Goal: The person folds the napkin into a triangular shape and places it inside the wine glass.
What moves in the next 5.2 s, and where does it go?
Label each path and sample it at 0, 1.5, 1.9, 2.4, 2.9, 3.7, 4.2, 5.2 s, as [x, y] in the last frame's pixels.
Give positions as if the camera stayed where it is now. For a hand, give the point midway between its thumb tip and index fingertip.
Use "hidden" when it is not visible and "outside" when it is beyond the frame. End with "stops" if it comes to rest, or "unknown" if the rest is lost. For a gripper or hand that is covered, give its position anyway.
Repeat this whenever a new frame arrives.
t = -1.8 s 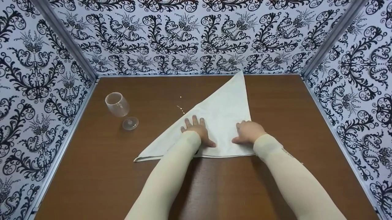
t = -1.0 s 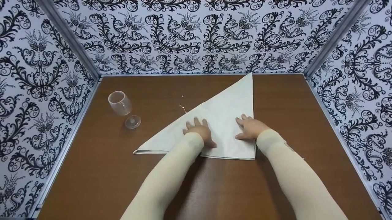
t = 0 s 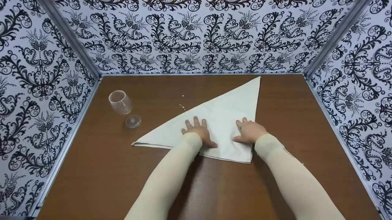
right hand: [236, 132] [237, 133] [237, 133] [237, 134] [239, 133] [237, 135] [239, 135] [231, 144]

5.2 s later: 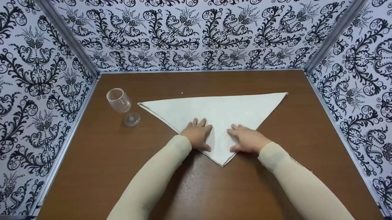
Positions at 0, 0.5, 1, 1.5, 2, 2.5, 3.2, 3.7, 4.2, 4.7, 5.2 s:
left hand: [214, 140] [219, 158] [218, 154] [217, 152] [216, 153] [218, 152] [217, 150] [215, 151] [216, 154] stops
right hand: [230, 141] [229, 143] [230, 154] [228, 154] [226, 152] [223, 151] [222, 151] [224, 152] [222, 151] [221, 152] [221, 155]

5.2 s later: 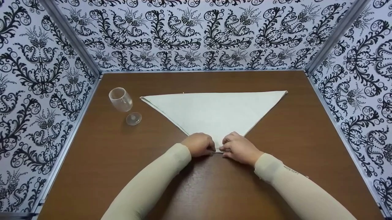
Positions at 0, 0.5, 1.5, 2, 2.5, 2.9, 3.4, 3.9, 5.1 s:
left hand: [215, 155] [215, 153] [214, 145] [214, 148] [213, 151] [213, 151] [212, 147] [211, 142] [208, 146]
right hand: [222, 154] [221, 152] [225, 146] [224, 147] [225, 150] [224, 149] [225, 147] [230, 145] [230, 145]

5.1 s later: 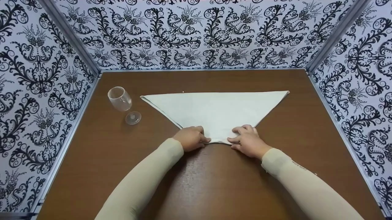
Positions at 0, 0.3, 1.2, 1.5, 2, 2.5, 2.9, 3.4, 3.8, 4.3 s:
left hand: [208, 145] [209, 144] [205, 139] [205, 140] [206, 144] [211, 142] [212, 142] [212, 138] [214, 141] [214, 144]

